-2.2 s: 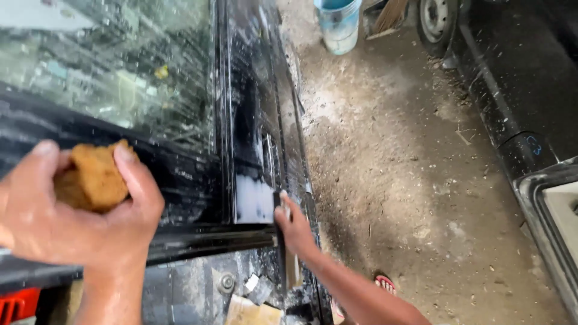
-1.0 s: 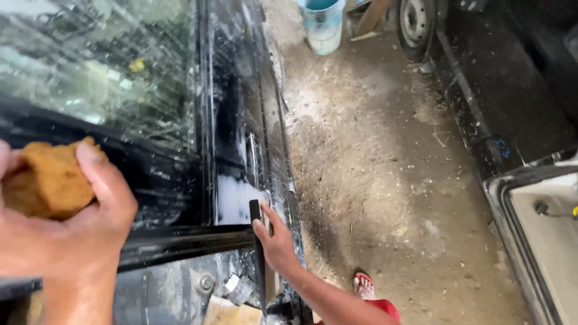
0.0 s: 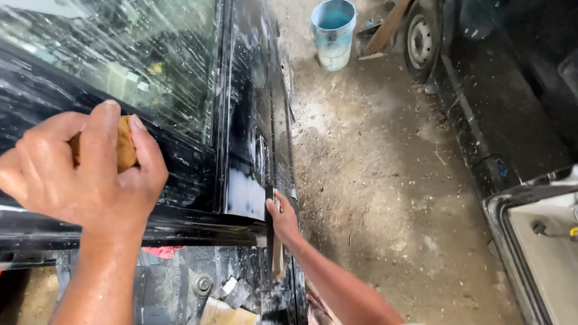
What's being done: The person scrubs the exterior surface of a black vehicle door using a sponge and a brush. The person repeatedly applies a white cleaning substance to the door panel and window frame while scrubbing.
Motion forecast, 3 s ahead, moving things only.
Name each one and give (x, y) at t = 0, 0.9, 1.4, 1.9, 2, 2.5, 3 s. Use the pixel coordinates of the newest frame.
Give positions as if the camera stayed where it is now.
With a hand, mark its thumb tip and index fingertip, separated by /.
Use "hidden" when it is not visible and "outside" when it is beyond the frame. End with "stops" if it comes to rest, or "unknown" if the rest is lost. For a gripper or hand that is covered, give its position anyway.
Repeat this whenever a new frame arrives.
long black and tan scrubbing block: (275, 235) (269, 236) (263, 251) (260, 249) (261, 249) (260, 238) (260, 235)
left hand: (132, 109)/(109, 112) (218, 177)/(218, 173) (234, 162)/(233, 172) (234, 163)/(233, 178) stops
right hand: (267, 199)/(272, 189) (254, 201)/(263, 184) (251, 202)/(261, 191) (251, 200)/(261, 191) (250, 199)/(260, 191) (252, 194)/(263, 188) (249, 190)/(260, 182)

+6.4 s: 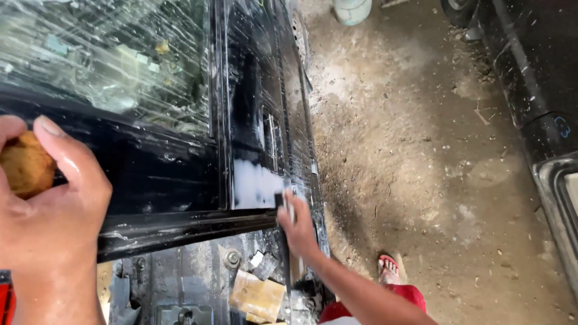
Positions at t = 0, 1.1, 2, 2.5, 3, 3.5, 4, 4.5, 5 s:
orange-brown sponge: (25, 164) (36, 154) (29, 163) (38, 161) (39, 159) (32, 158) (35, 167) (33, 167) (27, 165)
long black and tan scrubbing block: (290, 240) (278, 235) (276, 242) (272, 237) (281, 246) (272, 198) (272, 206) (276, 220) (273, 215)
left hand: (43, 120)/(17, 126) (48, 114)/(32, 119) (11, 127)/(10, 126) (8, 131)/(11, 134) (11, 126)/(7, 131) (37, 112)/(19, 114) (40, 121)/(21, 123) (43, 117)/(21, 118) (36, 117)/(15, 121)
right hand: (281, 202)/(283, 192) (274, 202)/(279, 185) (269, 191)/(277, 180) (264, 189)/(274, 181) (268, 230)/(275, 196) (262, 204)/(265, 173) (262, 202)/(266, 175) (266, 212)/(269, 184) (265, 211)/(269, 182)

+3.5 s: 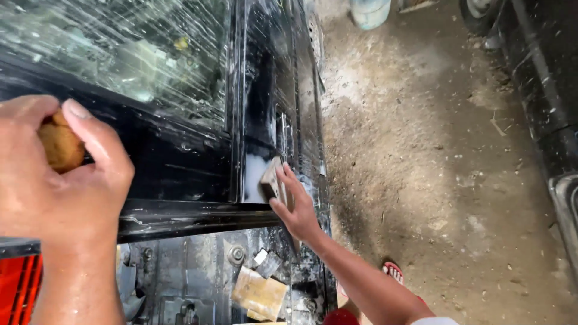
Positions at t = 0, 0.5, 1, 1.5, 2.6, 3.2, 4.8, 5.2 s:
orange-brown sponge: (61, 144) (62, 153) (60, 153) (55, 150) (48, 153) (47, 153) (52, 159) (61, 157)
long black and tan scrubbing block: (281, 199) (280, 206) (283, 221) (280, 215) (280, 201) (281, 201) (290, 231) (291, 229)
left hand: (69, 101)/(52, 102) (70, 109)/(53, 111) (73, 106)/(52, 106) (66, 106)/(47, 109) (60, 110)/(43, 116) (58, 112)/(42, 117) (61, 116)/(44, 121) (75, 113)/(59, 119)
right hand: (271, 203)/(275, 174) (270, 202)/(275, 175) (274, 212)/(279, 184) (273, 211)/(278, 182) (272, 204)/(277, 174) (274, 206)/(279, 175) (284, 198)/(290, 179) (287, 190)/(292, 181)

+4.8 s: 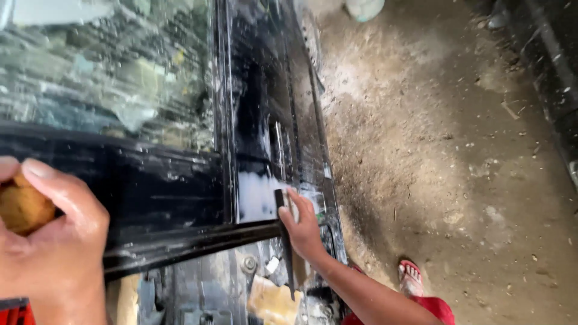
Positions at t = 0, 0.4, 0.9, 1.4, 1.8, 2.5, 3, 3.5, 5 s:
orange-brown sponge: (24, 207) (35, 204) (32, 202) (44, 200) (36, 186) hidden hidden hidden (117, 198)
long black and tan scrubbing block: (291, 242) (293, 239) (303, 235) (291, 245) (286, 244) (286, 260) (289, 245) (289, 237) (305, 235)
left hand: (29, 163)/(13, 170) (43, 159)/(29, 166) (30, 160)/(20, 164) (46, 153)/(40, 169) (39, 138)/(38, 198) (144, 183)/(136, 190) (234, 187)/(232, 199) (242, 184)/(240, 195) (133, 172)/(98, 159)
right hand: (282, 208)/(288, 188) (285, 200)/(291, 189) (296, 198)/(301, 189) (284, 209)/(288, 194) (278, 206)/(285, 186) (279, 224)/(285, 204) (269, 206)/(278, 187) (271, 199)/(280, 181) (298, 200)/(300, 191)

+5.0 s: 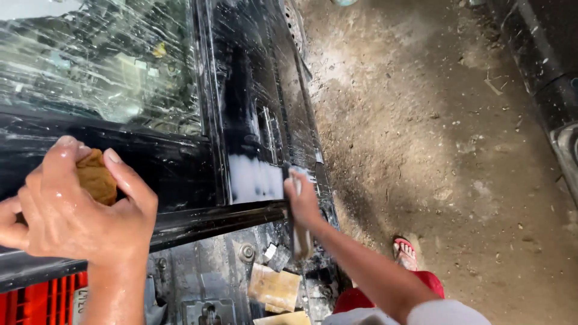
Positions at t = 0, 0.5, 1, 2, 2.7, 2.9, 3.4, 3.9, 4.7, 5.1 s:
long black and tan scrubbing block: (297, 217) (291, 220) (283, 226) (300, 212) (286, 241) (296, 227) (303, 213) (291, 241) (293, 218) (300, 221)
left hand: (111, 150)/(72, 137) (104, 147)/(61, 135) (99, 148)/(55, 138) (100, 144)/(63, 132) (95, 146)/(53, 137) (100, 148)/(61, 135) (101, 147)/(68, 134) (107, 146)/(77, 132) (93, 150)/(76, 135) (83, 153)/(73, 136)
right hand: (288, 182)/(290, 174) (281, 189)/(283, 178) (273, 193)/(277, 177) (293, 181)/(296, 172) (278, 207)/(281, 190) (288, 192)/(291, 183) (292, 184)/(295, 175) (275, 219)/(282, 197) (276, 187)/(283, 171) (287, 191)/(292, 176)

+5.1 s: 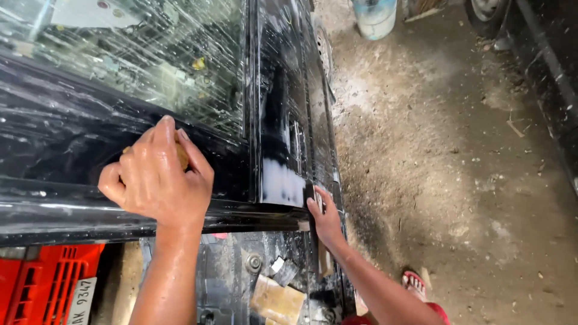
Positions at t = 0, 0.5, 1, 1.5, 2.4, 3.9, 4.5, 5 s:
long black and tan scrubbing block: (319, 231) (306, 241) (315, 225) (286, 199) (292, 209) (292, 222) (280, 233) (291, 197)
left hand: (173, 131)/(167, 117) (181, 128)/(168, 117) (181, 126)/(168, 114) (178, 127)/(166, 113) (174, 137)/(186, 141) (189, 153)/(161, 182) (183, 131)/(157, 162) (182, 128)/(159, 162)
right hand: (310, 200)/(314, 188) (295, 211)/(302, 194) (302, 194)/(310, 180) (269, 181)/(267, 160) (272, 186)/(275, 159) (271, 189)/(271, 171) (264, 211)/(271, 180) (274, 178)/(282, 153)

